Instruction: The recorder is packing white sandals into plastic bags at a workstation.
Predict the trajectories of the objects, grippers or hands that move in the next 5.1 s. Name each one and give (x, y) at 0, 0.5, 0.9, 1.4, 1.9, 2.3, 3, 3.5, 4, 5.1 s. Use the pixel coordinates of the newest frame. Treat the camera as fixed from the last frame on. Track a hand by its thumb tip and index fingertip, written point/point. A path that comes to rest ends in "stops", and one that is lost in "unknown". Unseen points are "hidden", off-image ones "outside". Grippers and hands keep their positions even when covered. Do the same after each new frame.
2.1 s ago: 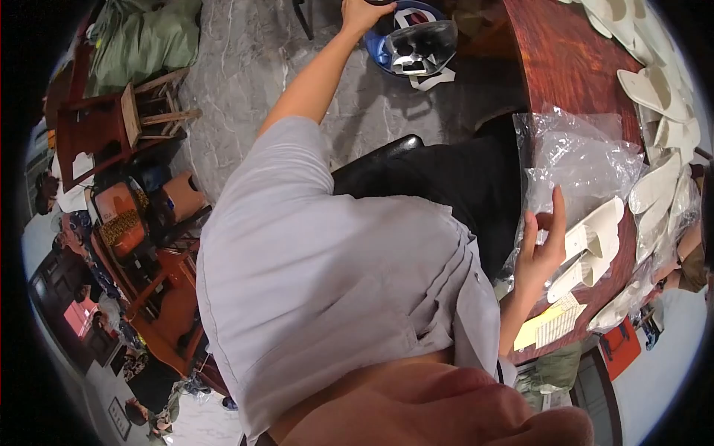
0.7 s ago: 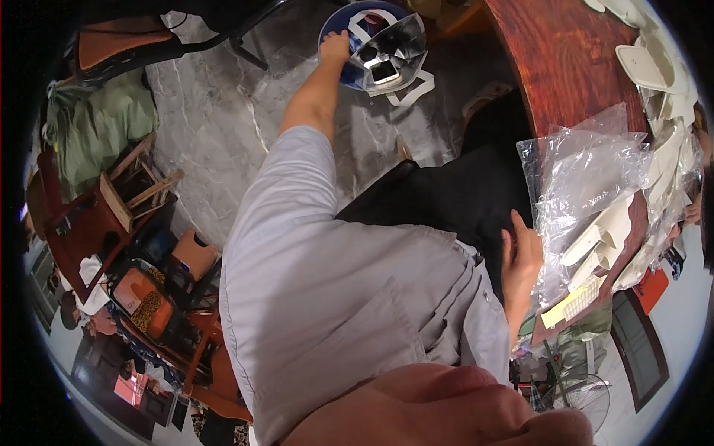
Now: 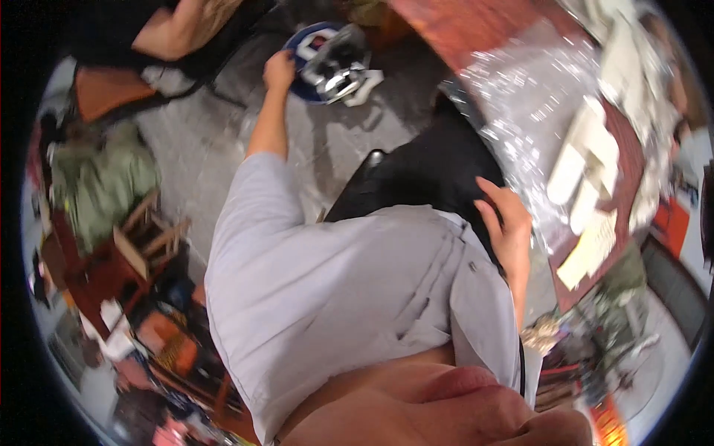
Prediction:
pair of white sandals: (586, 162) (586, 162) (586, 162) (579, 156) (584, 158) (581, 148) (584, 138) (580, 136) (582, 161) (583, 152)
left hand: (289, 62)/(292, 52) (370, 38)/(376, 29) (572, 171)/(587, 178) (549, 148)/(562, 151) (547, 147)/(558, 147) (548, 155)/(557, 158) (560, 155)/(560, 151) (547, 145)/(550, 142) (547, 151)/(559, 153) (542, 150)/(554, 150)
right hand: (479, 205)/(482, 184) (560, 223)/(569, 210) (590, 207)/(594, 200) (579, 188)/(583, 182) (556, 163)/(560, 153) (554, 150)/(557, 150) (558, 141)/(560, 140) (560, 163)/(559, 162) (547, 177)/(553, 176) (551, 188)/(561, 178)

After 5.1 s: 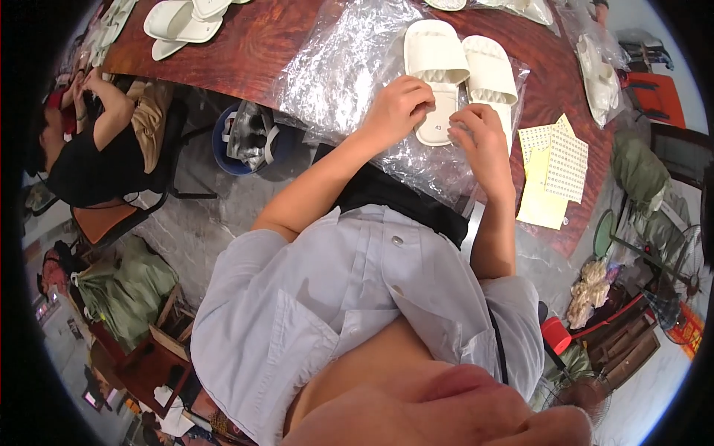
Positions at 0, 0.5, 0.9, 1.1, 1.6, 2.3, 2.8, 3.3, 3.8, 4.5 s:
pair of white sandals: (461, 80) (462, 71) (481, 71) (484, 69) outside hidden hidden hidden hidden hidden
pair of white sandals: outside outside outside outside outside outside outside (639, 99) (499, 197) (361, 110)
clear plastic bag: hidden outside outside outside outside outside outside (635, 99) (489, 200) (361, 124)
left hand: (423, 108)/(430, 101) (427, 106)/(432, 101) (436, 134)/(443, 126) (448, 148)/(454, 132) (460, 163)/(478, 139) (458, 169)/(476, 146) (455, 167)/(474, 144) (453, 158)/(472, 137) (457, 150)/(468, 119) (466, 161)/(471, 132)
right hand: (452, 138)/(455, 122) (451, 98)/(455, 70) (478, 89)/(486, 76) (483, 86)/(491, 75) outside (498, 5)/(525, 0) outside (670, 130)/(682, 115) (613, 175)/(609, 171) (398, 7)/(393, 3)

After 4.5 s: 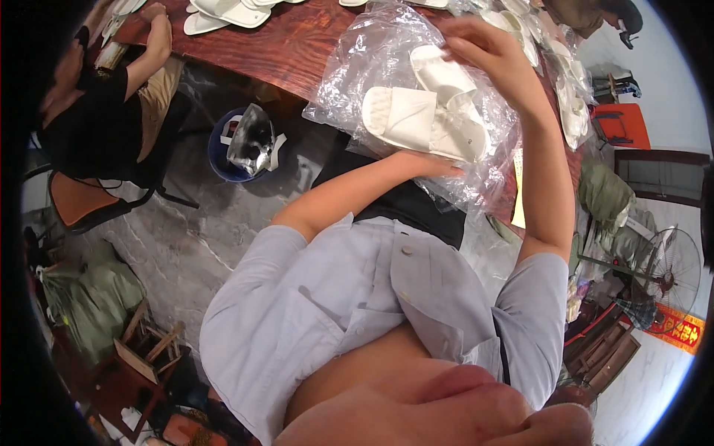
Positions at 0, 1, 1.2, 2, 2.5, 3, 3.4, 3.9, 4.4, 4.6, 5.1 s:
pair of white sandals: (432, 108) (434, 108) (438, 107) (464, 113) (471, 116) (455, 107) (493, 128) (504, 151) (535, 176) (560, 187) (474, 124)
clear plastic bag: (435, 117) (418, 111) (419, 107) (440, 111) (443, 114) (433, 106) (431, 107) (422, 115) (422, 119) (425, 118) (418, 116)
left hand: (465, 176)/(466, 153) (454, 182)/(460, 149) (449, 183)/(459, 151) (447, 187)/(462, 184) (403, 56)/(411, 36) (404, 77)/(411, 55) (405, 84)/(411, 61) (425, 96)/(444, 74) (450, 147)/(463, 118) (453, 150)/(465, 119) (443, 133)/(444, 102)
right hand: (456, 40)/(448, 37) (469, 122)/(463, 109) (457, 121)/(455, 96) (488, 127)/(488, 103) (474, 146)/(468, 130) (430, 133)/(430, 115) (473, 136)/(472, 134) (484, 153)/(483, 150) (519, 171)/(517, 169) (549, 196)/(550, 186) (455, 125)/(450, 113)

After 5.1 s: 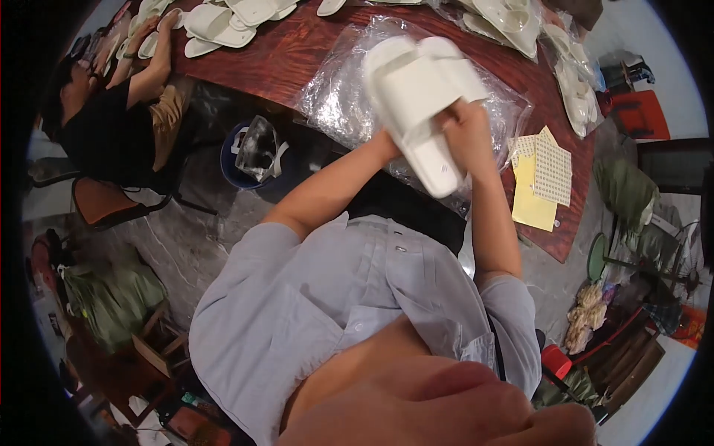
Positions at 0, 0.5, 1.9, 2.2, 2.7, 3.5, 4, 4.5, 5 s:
pair of white sandals: (426, 100) (456, 104) (456, 111) (455, 114) (450, 110) (454, 109) (454, 100) (482, 85) outside
left hand: (434, 128)/(435, 98) (422, 102)/(424, 85) (416, 103)/(412, 91) (414, 107)/(412, 93) (407, 104)/(406, 89) (410, 114)/(419, 96) (416, 111)/(417, 98) (450, 154)/(459, 129) (452, 163)/(462, 136)
right hand: (439, 116)/(433, 105) (467, 116)/(460, 94) (482, 162)/(488, 159) (479, 166)/(484, 163) (474, 164)/(479, 161) (472, 160)/(475, 149) (448, 111)/(454, 100) (499, 86)/(491, 79) outside

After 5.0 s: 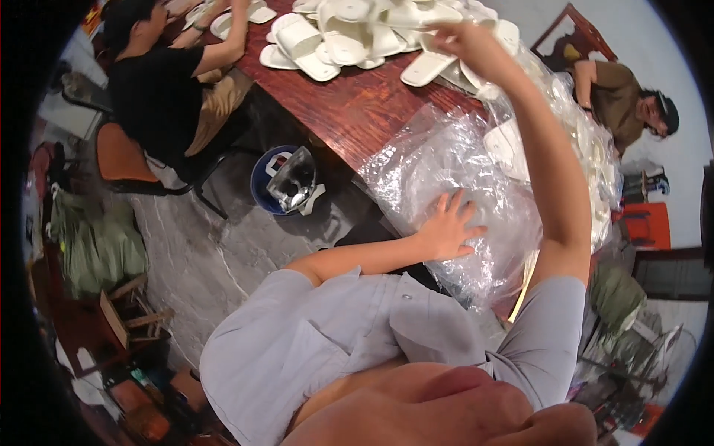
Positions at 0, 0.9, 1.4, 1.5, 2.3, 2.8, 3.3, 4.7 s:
pair of white sandals: (515, 151) (518, 127) (525, 126) (532, 121) (481, 211) (482, 216) (466, 207) (475, 219)
clear plastic bag: (515, 147) (517, 129) (527, 127) (533, 124) (485, 211) (489, 225) (479, 218) (481, 224)
left hand: (472, 255)/(487, 233) (467, 248)/(484, 227) (469, 248)/(483, 226) (470, 247)/(485, 226) (462, 244)/(473, 208) (456, 247)/(471, 215) (463, 238)/(474, 215) (417, 159)/(424, 142)
right hand: (432, 45)/(427, 28) (496, 133)/(515, 119) (524, 138)/(526, 141) (540, 138)/(540, 142) (545, 209)/(552, 200) (521, 280)/(506, 266) (468, 234)/(460, 219) (478, 230)/(476, 218)

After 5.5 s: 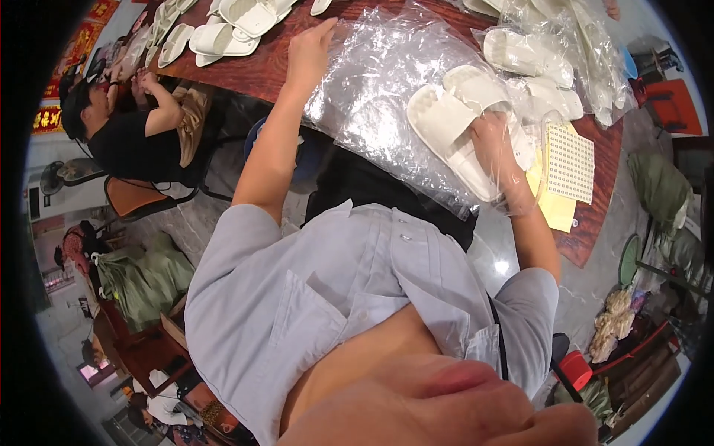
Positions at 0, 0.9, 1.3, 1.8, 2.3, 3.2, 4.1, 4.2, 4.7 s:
pair of white sandals: (469, 125) (476, 136) (478, 147) (496, 158) (543, 193) (466, 101) stops
clear plastic bag: (435, 106) (424, 104) (420, 111) (405, 101) (394, 98) (368, 84) stops
left hand: (330, 36)/(338, 19) (359, 48)/(372, 32) (424, 64)/(438, 34) (457, 137)/(467, 103) (465, 135)/(476, 105) (431, 85)/(426, 60) (434, 106)/(433, 69) stops
right hand: (474, 134)/(471, 126) (481, 141)/(480, 143) (486, 156)/(485, 156) (499, 170)/(498, 170) (537, 205)/(557, 181) (496, 123)/(492, 108) (441, 154)/(446, 150) (442, 152)/(447, 148) (444, 147)/(450, 145)

